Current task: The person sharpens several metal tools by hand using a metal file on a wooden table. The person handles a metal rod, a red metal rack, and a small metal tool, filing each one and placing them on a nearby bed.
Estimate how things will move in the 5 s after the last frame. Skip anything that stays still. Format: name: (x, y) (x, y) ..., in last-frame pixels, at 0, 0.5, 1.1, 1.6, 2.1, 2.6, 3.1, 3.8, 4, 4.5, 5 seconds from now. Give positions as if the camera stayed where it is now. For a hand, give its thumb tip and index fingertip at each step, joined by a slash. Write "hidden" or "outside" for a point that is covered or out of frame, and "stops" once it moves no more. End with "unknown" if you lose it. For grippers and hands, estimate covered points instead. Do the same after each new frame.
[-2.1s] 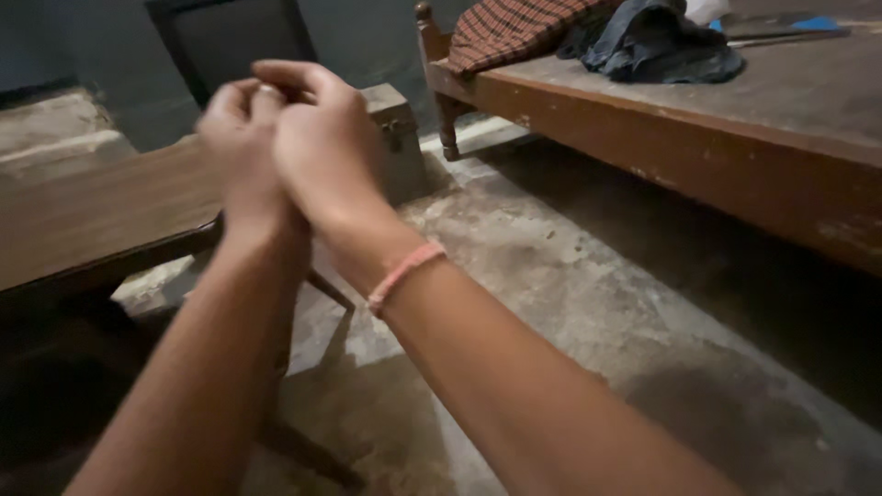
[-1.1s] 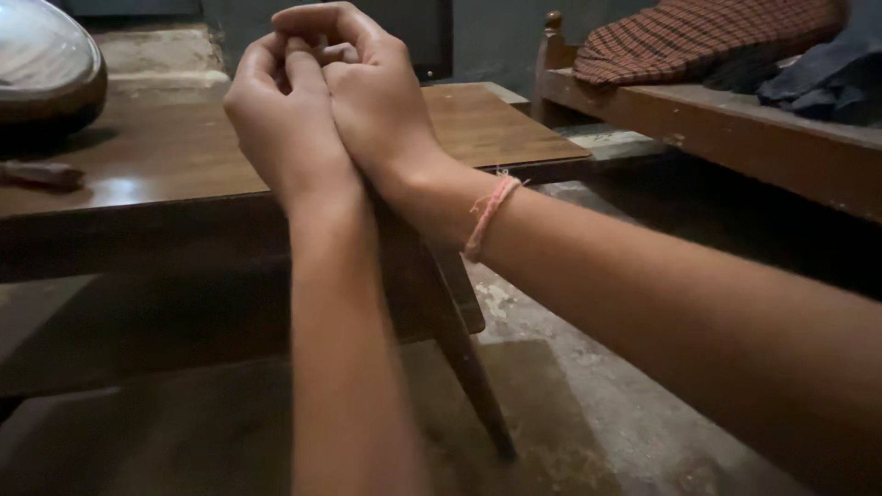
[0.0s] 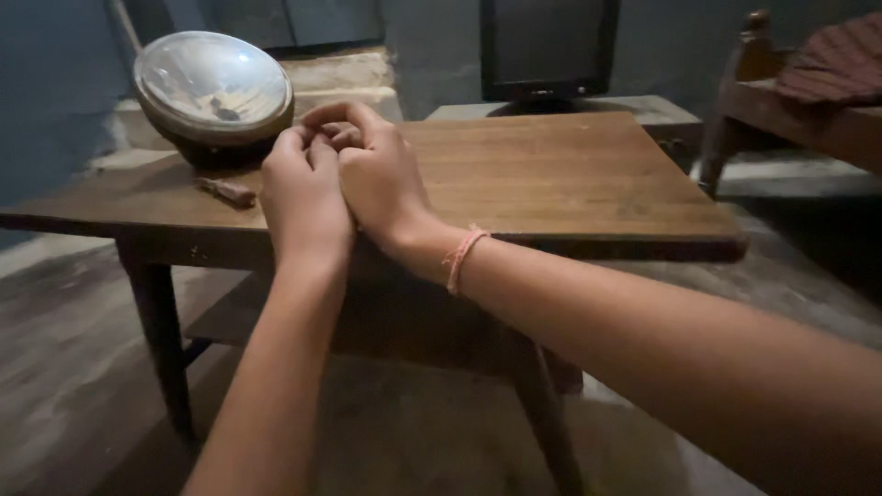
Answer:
small wooden-handled metal tool: (226, 192) (226, 192) hidden hidden hidden hidden hidden (130, 199) (101, 205) (56, 174) (92, 167)
left hand: (318, 137)/(323, 138) (276, 145)/(249, 140) (228, 168)/(222, 175) (232, 174)/(229, 179) (234, 175)/(225, 178) (239, 182)/(235, 189) (254, 191)/(238, 196) (274, 206)/(255, 200) (261, 211)/(243, 187) (253, 154)/(262, 126) (236, 141)/(285, 116)
right hand: (335, 146)/(312, 127) (293, 157)/(284, 142) (250, 177)/(250, 176) (252, 182)/(250, 181) (257, 184)/(254, 186) (268, 189)/(265, 190) (266, 202)/(265, 194) (282, 211)/(298, 220) (274, 219)/(289, 227) (280, 172)/(279, 172) (286, 171)/(309, 160)

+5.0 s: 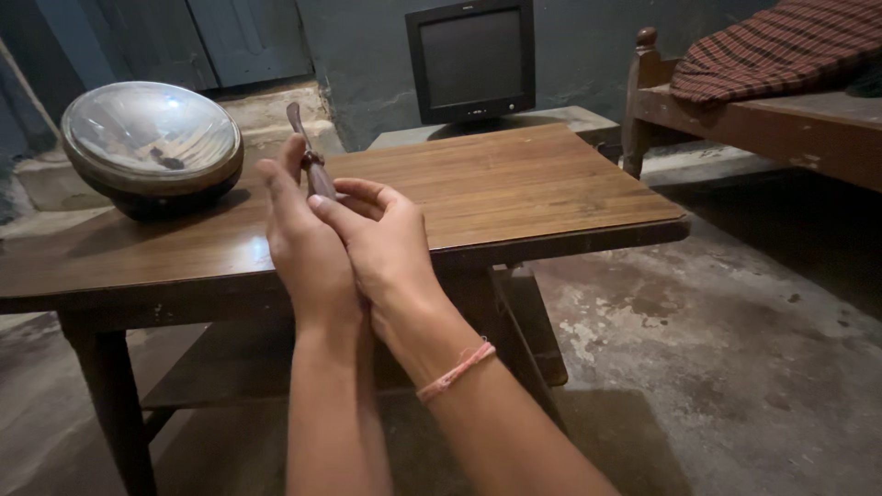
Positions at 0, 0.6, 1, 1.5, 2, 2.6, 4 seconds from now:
small wooden-handled metal tool: (313, 163) (360, 134) (499, 98) (726, 22) (813, 59) outside outside
left hand: (265, 170)/(304, 141) (354, 169)/(364, 147) (491, 132)/(496, 112) (696, 53)/(710, 35) (772, 93)/(778, 86) outside outside
right hand: (315, 199)/(330, 187) (374, 169)/(372, 154) (518, 133)/(508, 124) (732, 57)/(715, 48) (820, 94)/(798, 87) outside outside

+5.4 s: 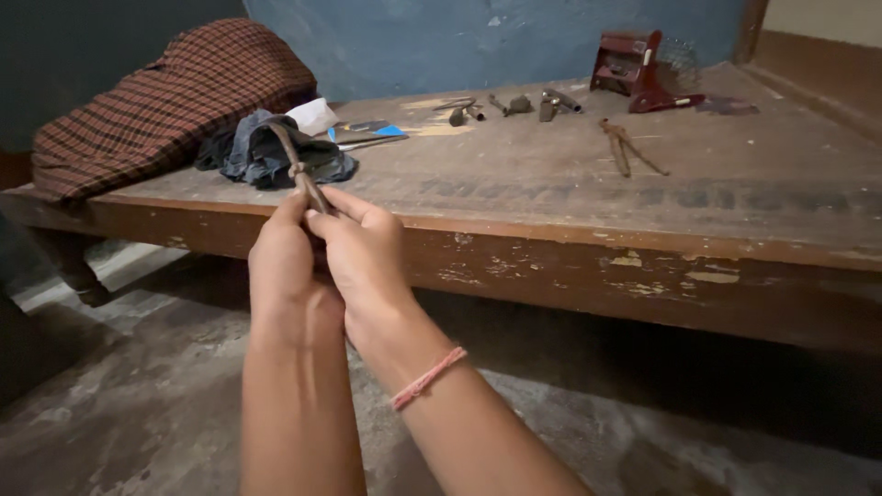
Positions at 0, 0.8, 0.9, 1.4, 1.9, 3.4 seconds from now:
small wooden-handled metal tool: (302, 175) (303, 193) (301, 185) (343, 138) (410, 122) (664, 111)
left hand: (297, 192)/(316, 193) (302, 204)/(313, 195) (302, 199)/(309, 188) (328, 145)/(351, 147) (407, 153)/(419, 126) (650, 125)/(660, 133)
right hand: (311, 213)/(302, 191) (316, 228)/(304, 216) (315, 220)/(301, 209) (343, 183)/(322, 163) (418, 179)/(395, 141) (659, 144)/(652, 123)

